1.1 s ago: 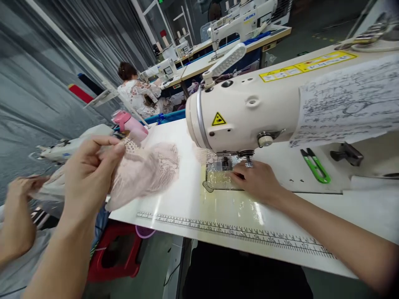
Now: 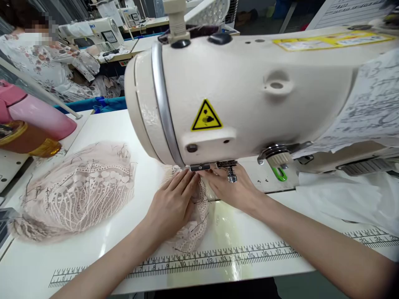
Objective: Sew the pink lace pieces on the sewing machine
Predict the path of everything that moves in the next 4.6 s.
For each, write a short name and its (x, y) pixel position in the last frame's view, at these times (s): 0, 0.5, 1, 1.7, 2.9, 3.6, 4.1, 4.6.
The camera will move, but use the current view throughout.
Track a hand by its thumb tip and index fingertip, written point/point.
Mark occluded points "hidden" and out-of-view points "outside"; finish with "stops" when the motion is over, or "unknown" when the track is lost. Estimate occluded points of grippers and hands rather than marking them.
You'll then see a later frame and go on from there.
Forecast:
pink lace piece: (190, 212) (192, 210) (192, 211) (181, 200) (180, 183) (184, 182) (187, 182) (189, 181)
left hand: (191, 195)/(199, 175) (191, 193)/(197, 173) (190, 193)/(200, 172) (189, 260)/(194, 251) (186, 197)/(191, 202) (183, 201)/(192, 194) (188, 201)/(195, 191) (192, 199)/(200, 185)
right hand: (210, 175)/(199, 173) (214, 177)/(200, 171) (212, 172)/(200, 171) (214, 188)/(208, 196) (205, 191)/(203, 199) (205, 193)/(197, 197) (207, 189)/(203, 193) (207, 185)/(203, 184)

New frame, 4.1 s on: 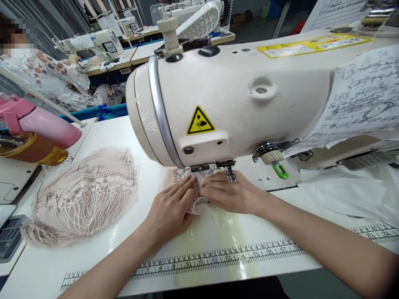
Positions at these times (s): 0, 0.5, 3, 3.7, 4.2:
pink lace piece: (189, 183) (191, 181) (176, 178) stops
left hand: (191, 202)/(197, 192) (195, 199)/(202, 185) (191, 193)/(201, 182) (184, 190)/(190, 195) (181, 193)/(196, 175)
right hand: (209, 189)/(205, 193) (209, 185)/(205, 185) (212, 175)/(202, 178) (200, 185)/(195, 188) (201, 187)/(196, 192)

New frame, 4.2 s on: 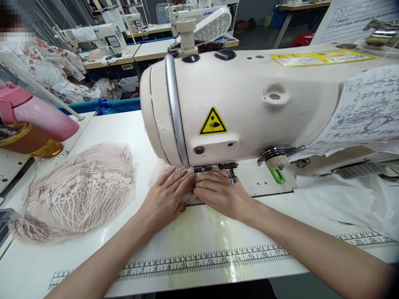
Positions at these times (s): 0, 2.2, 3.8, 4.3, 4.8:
left hand: (180, 193)/(196, 175) (188, 195)/(201, 179) (189, 188)/(193, 174) stops
right hand: (201, 188)/(195, 193) (209, 180)/(203, 183) (213, 180)/(201, 185) (213, 178)/(201, 179) unknown

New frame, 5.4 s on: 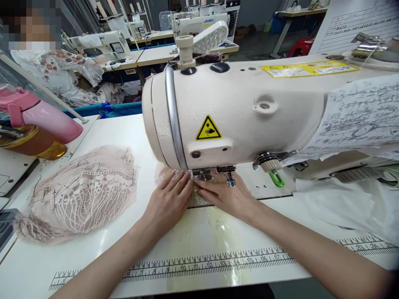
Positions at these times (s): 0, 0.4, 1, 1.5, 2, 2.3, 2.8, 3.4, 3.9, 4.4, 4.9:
pink lace piece: (175, 174) (175, 175) (174, 173) (172, 168) (172, 161) (172, 161) (172, 161) hidden hidden hidden hidden
pink lace piece: (82, 194) (82, 194) (82, 194) (82, 194) (82, 194) (89, 190) (195, 240) (182, 201) (179, 193) (180, 191) (183, 192)
left hand: (190, 192)/(194, 180) (190, 191)/(194, 178) (189, 192)/(194, 177) (188, 188)/(190, 174) (147, 174)/(145, 156) (122, 200)/(129, 190) (193, 228)/(200, 210) (194, 196)/(200, 181) (190, 190)/(197, 177) (190, 190)/(197, 176) (188, 203)/(196, 186)
right hand: (202, 188)/(195, 179) (202, 188)/(196, 177) (202, 188)/(196, 177) (203, 180)/(201, 174) (209, 180)/(202, 178) (207, 182)/(198, 180) (212, 184)/(197, 183) (213, 183)/(204, 189) (209, 182)/(202, 183) stops

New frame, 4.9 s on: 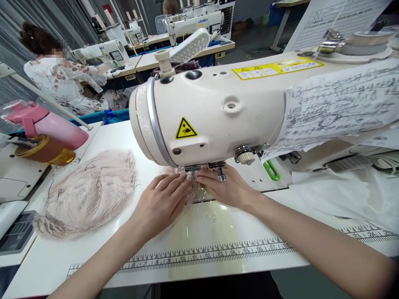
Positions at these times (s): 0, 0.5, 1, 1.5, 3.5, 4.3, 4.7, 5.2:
pink lace piece: (181, 189) (172, 183) (183, 186) (183, 185) (185, 183) (180, 179) stops
left hand: (184, 199)/(192, 182) (152, 206)/(159, 199) (174, 185)/(179, 194) (182, 192)/(195, 179) (188, 191)/(195, 175) (180, 189)/(191, 177) (184, 188)/(191, 176) (185, 189)/(191, 178)
right hand: (206, 179)/(197, 180) (201, 187)/(194, 189) (196, 190)/(193, 183) (200, 187)/(195, 193) (205, 179)/(200, 182) (196, 184)/(192, 187) (201, 181)/(199, 183) (203, 180)/(196, 178)

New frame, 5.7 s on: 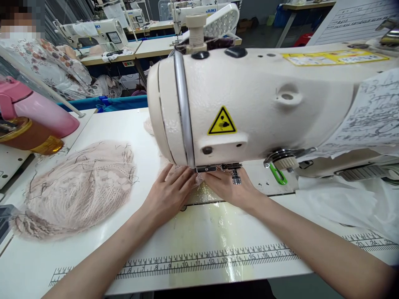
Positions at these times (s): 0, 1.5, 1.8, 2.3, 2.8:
pink lace piece: (180, 172) (177, 178) (180, 183) stops
left hand: (190, 187)/(197, 177) (187, 198)/(193, 193) (189, 201)/(198, 176) (181, 196)/(197, 175) (192, 198)/(197, 174)
right hand: (217, 177)/(203, 177) (201, 200)/(198, 206) (198, 202)/(196, 205) (192, 204)/(193, 207) (203, 194)/(200, 200)

